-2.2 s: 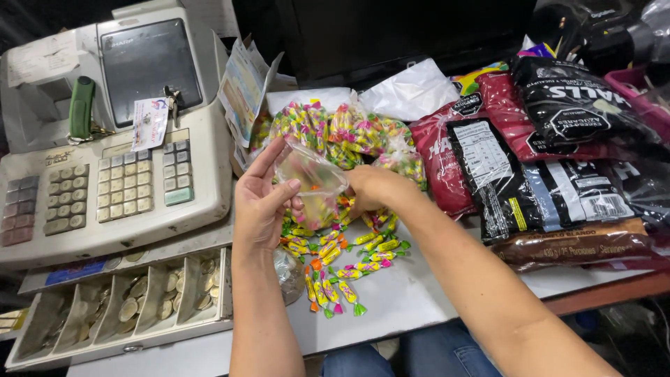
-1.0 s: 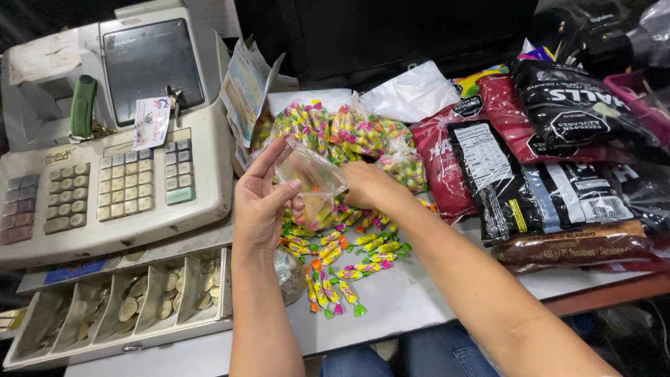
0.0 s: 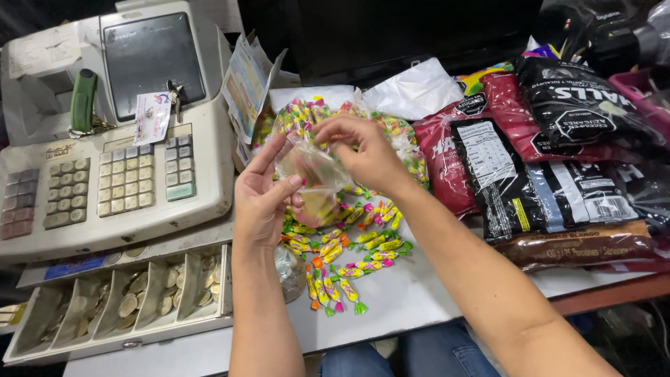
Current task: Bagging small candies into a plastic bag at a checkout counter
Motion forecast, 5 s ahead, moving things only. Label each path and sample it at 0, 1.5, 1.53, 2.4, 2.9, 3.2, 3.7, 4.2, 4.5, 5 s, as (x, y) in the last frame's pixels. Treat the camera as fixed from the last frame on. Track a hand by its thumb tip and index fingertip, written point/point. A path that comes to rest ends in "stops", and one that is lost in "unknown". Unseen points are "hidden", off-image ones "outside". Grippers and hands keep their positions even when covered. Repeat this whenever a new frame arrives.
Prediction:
clear plastic bag: (314, 185) (319, 183) (319, 183) (320, 183) (319, 186) (317, 186) (321, 194) (320, 197) (318, 192) (276, 179)
yellow candy with green ends: hidden hidden hidden hidden hidden hidden (322, 145) (307, 171) (317, 151) hidden
left hand: (298, 180)/(283, 139) (303, 179)/(287, 136) (304, 179)/(288, 137) (304, 179)/(287, 136) (303, 180)/(286, 137) (302, 180)/(285, 137) (307, 180)/(304, 156) (306, 176)/(292, 139) (300, 175)/(285, 139) (254, 174)/(229, 129)
right hand: (331, 144)/(318, 141) (341, 122)/(357, 120) (340, 119)/(358, 118) (344, 126)/(343, 112) (335, 152)/(333, 145) (357, 206)/(351, 197) (315, 148)/(312, 138) (310, 172)/(306, 164) (327, 146)/(323, 138) (333, 201)/(327, 193)

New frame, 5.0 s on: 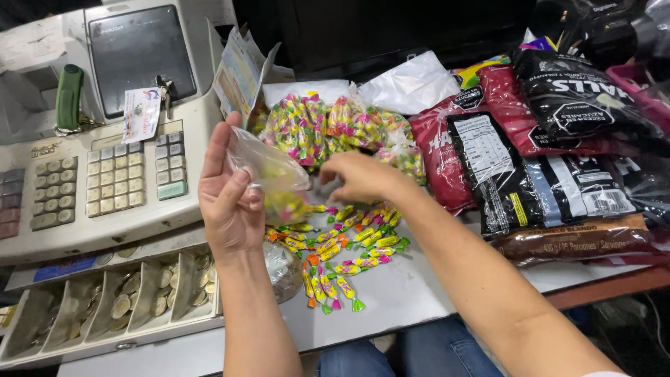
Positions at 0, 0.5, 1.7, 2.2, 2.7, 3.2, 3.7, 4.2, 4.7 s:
clear plastic bag: (271, 176) (300, 181) (305, 192) stops
left hand: (248, 171)/(221, 125) (286, 174)/(263, 125) (291, 172)/(276, 133) stops
right hand: (330, 198)/(324, 189) (338, 205)/(339, 197) (363, 195)/(355, 192) (323, 154)/(326, 137) (351, 187)/(352, 171) (354, 199)/(350, 190) (308, 165)/(301, 162) (341, 198)/(344, 194) (303, 164)/(304, 156)

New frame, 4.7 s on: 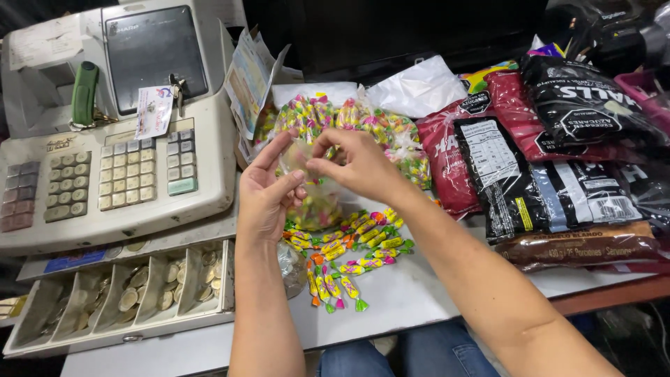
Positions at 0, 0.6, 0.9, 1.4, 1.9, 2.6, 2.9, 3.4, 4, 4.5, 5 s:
clear plastic bag: (311, 194) (314, 191) (313, 192) (313, 192) (310, 191) (312, 180) (335, 184) (341, 185) (328, 172) (290, 158) (294, 149)
left hand: (302, 173)/(287, 133) (306, 177)/(298, 149) (304, 173)/(291, 142) (305, 175)/(291, 141) (305, 175)/(291, 140) (304, 167)/(284, 129) (308, 170)/(307, 152) (306, 166)/(304, 157) (305, 158)/(363, 186) (301, 158)/(320, 146) (307, 152)/(322, 152)
right hand: (311, 164)/(312, 156) (376, 199)/(367, 198) (348, 137)/(349, 133) (381, 168)/(377, 158) (420, 208)/(412, 198) (335, 157)/(330, 156) (353, 143)/(344, 146) (343, 154)/(343, 139) (326, 172)/(330, 171) (316, 182)/(312, 194) (372, 124)/(362, 144)

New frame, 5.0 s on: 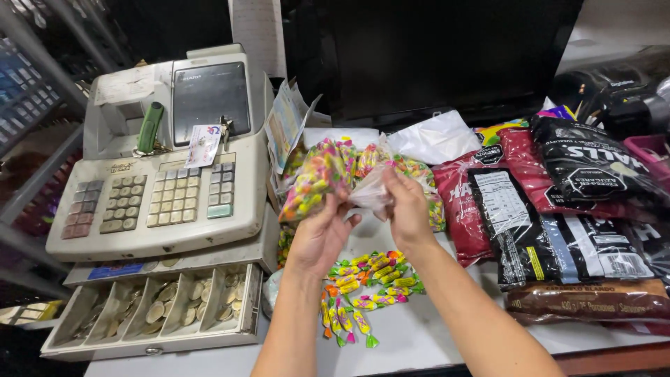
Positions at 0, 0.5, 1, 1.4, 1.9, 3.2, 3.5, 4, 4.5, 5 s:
clear plastic bag: (318, 186) (304, 193) (350, 217) (359, 220) (358, 223) (353, 228) (368, 236) (373, 235) (359, 206) (386, 217)
left hand: (330, 190)/(343, 191) (335, 189)/(341, 202) (334, 206)/(342, 205) (344, 203)/(351, 193) (344, 206)/(358, 198) (351, 197)/(353, 197) (374, 218)/(370, 218) (369, 212)/(367, 214) (342, 200)/(341, 191) (369, 219)/(369, 204)
right hand: (389, 169)/(380, 187) (354, 213)/(349, 221) (347, 203)/(349, 205) (357, 196)/(352, 196) (357, 205)/(363, 192) (355, 197)/(349, 201) (366, 187)/(363, 191) (367, 189)/(361, 193) (365, 215)/(364, 189) (392, 178)/(391, 170)

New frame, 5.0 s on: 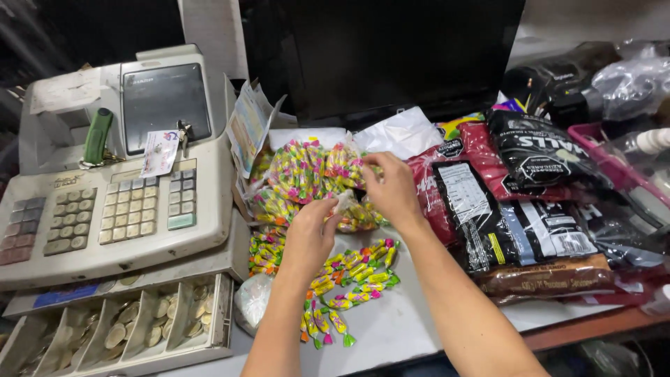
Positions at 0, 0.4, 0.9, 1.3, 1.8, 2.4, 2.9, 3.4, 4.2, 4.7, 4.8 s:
clear plastic bag: (356, 214) (342, 219) (339, 221) (339, 221) (319, 217) stops
clear plastic bag: hidden hidden hidden hidden (349, 124) (334, 191) (355, 189) (350, 199) (344, 215) (354, 230) (350, 228)
left hand: (340, 217)/(339, 201) (342, 217)/(342, 207) (342, 217)/(342, 210) (343, 218)/(342, 211) (331, 200)/(315, 175) (328, 199)/(324, 201) (331, 209)/(326, 199) (311, 199)/(298, 190) (300, 193)/(285, 194) (340, 209)/(340, 204) (330, 204)/(331, 204)
right hand: (359, 174)/(358, 167) (366, 160)/(373, 148) (371, 145)/(378, 150) (378, 151)/(377, 152) (364, 136)/(357, 130) (331, 201)/(330, 180) (374, 160)/(371, 161) (375, 155)/(376, 153) (348, 193)/(351, 167) (335, 208)/(337, 176) (335, 206)/(333, 175)

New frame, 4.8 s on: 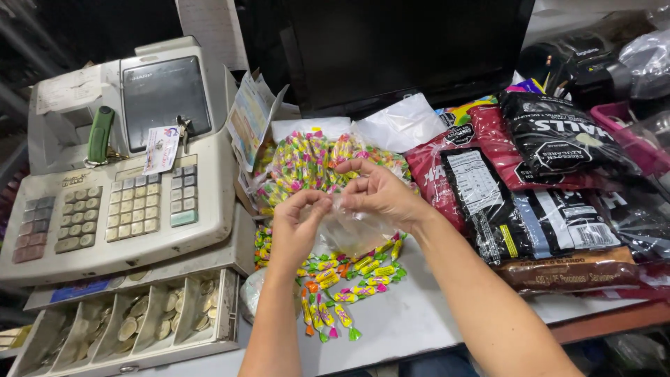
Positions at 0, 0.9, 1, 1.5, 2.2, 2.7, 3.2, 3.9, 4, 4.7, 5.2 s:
clear plastic bag: (354, 226) (345, 232) (343, 232) (318, 188) (263, 189) (256, 185) (282, 188) (314, 203) (298, 195) (257, 188) (305, 193)
left hand: (333, 201)/(334, 201) (335, 199)/(330, 214) (333, 199)/(327, 216) (283, 199)/(302, 195) (230, 202)/(244, 182) (224, 201)/(236, 178) (257, 196)/(264, 179) (313, 213)/(305, 173) (285, 203)/(271, 168) (247, 192)/(231, 164) (304, 195)/(289, 164)
right hand: (338, 204)/(337, 172) (325, 226)/(328, 185) (327, 221)/(332, 184) (347, 171)/(366, 159) (308, 260)/(307, 249) (288, 265)/(288, 256) (326, 218)/(325, 219) (328, 195)/(323, 184) (342, 175)/(344, 167) (262, 255)/(263, 256) (329, 200)/(327, 189)

